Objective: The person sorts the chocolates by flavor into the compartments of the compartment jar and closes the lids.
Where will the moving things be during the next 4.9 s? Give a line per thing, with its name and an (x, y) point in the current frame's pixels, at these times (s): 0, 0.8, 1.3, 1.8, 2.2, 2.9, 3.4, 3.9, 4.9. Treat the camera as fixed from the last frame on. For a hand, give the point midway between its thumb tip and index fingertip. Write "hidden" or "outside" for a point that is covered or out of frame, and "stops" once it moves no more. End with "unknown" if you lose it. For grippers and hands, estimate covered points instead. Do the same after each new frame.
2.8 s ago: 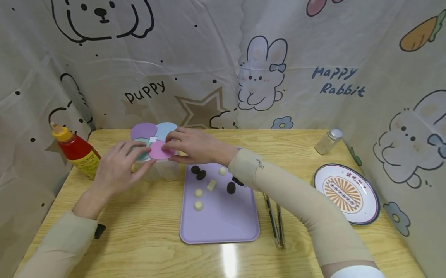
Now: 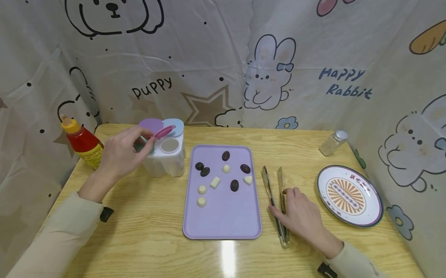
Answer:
metal tongs: (277, 207) (285, 177) (286, 171) (283, 178) (280, 181) (278, 183) (278, 183) (266, 171) (209, 140)
heart-shaped white chocolate: (248, 180) (248, 180) (248, 180) (248, 180) (248, 180) (248, 182) (248, 182) (235, 168) (175, 140)
right hand: (277, 198) (288, 181) (291, 174) (286, 180) (282, 182) (282, 186) (282, 185) (274, 174) (221, 143)

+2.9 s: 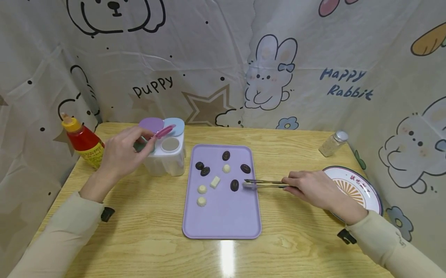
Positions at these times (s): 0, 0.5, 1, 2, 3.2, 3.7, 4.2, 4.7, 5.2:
metal tongs: (278, 184) (278, 183) (267, 171) (209, 140) (233, 147) (253, 155) (257, 166) (256, 168) (253, 169)
heart-shaped white chocolate: (248, 182) (248, 182) (235, 168) (176, 139) hidden hidden hidden hidden hidden
right hand: (282, 186) (282, 185) (274, 175) (221, 143) (240, 150) (258, 156) (261, 168) (260, 170) (257, 171)

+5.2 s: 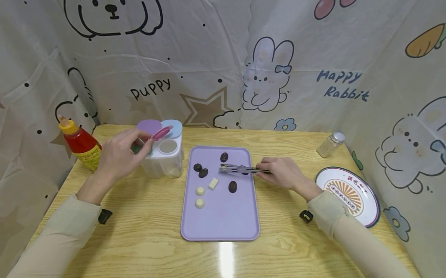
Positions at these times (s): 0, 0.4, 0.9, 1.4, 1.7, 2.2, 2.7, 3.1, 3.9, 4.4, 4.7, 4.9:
metal tongs: (251, 170) (251, 170) (248, 164) (230, 149) (210, 143) (195, 141) (212, 145) (230, 155) (245, 179) (244, 189) stops
round white chocolate: (224, 168) (224, 167) (221, 161) (200, 147) (179, 143) hidden hidden hidden hidden hidden hidden hidden
right hand: (255, 172) (256, 172) (255, 167) (241, 153) (223, 147) (209, 144) (224, 149) (240, 159) (253, 182) (249, 192) stops

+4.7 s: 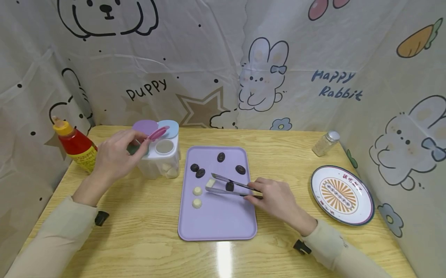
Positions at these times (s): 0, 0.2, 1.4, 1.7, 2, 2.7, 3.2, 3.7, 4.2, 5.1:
metal tongs: (239, 188) (238, 188) (238, 182) (235, 171) (225, 157) (195, 146) (196, 146) (211, 154) (222, 169) (224, 190)
rectangular white chocolate: (210, 183) (211, 183) (211, 176) (208, 164) (195, 149) (164, 141) hidden hidden hidden hidden
right hand: (245, 192) (243, 192) (244, 185) (243, 175) (234, 162) (206, 150) (208, 151) (221, 158) (231, 172) (232, 190)

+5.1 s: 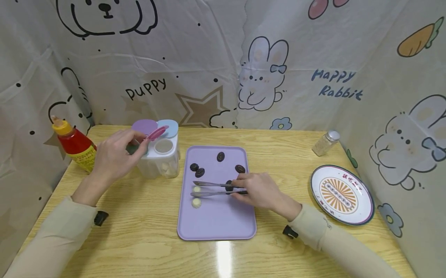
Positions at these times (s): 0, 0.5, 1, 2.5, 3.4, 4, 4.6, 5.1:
metal tongs: (224, 189) (223, 189) (225, 185) (197, 145) (203, 148) (224, 166) (227, 187) (226, 198)
round white chocolate: (197, 189) (197, 189) (198, 184) (167, 142) hidden hidden hidden hidden
right hand: (231, 190) (231, 190) (232, 187) (208, 150) (215, 153) (233, 169) (236, 189) (235, 199)

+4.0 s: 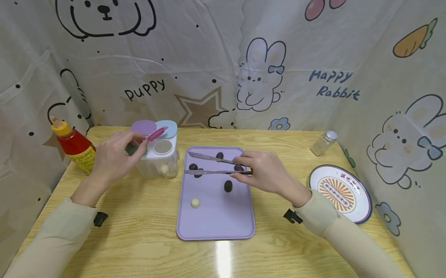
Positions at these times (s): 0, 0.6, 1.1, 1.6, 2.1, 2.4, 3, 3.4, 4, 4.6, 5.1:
metal tongs: (222, 166) (226, 187) (225, 198) (223, 201) (223, 201) (223, 199) (223, 199) (220, 199) (222, 195) (218, 174) (203, 149)
round white chocolate: (195, 203) (195, 203) (195, 203) (195, 203) (194, 203) (195, 201) (195, 200) (195, 199) (195, 195) (190, 171) (173, 147)
right hand: (232, 169) (235, 189) (233, 199) (231, 201) (232, 202) (232, 200) (232, 199) (229, 199) (230, 196) (228, 177) (216, 154)

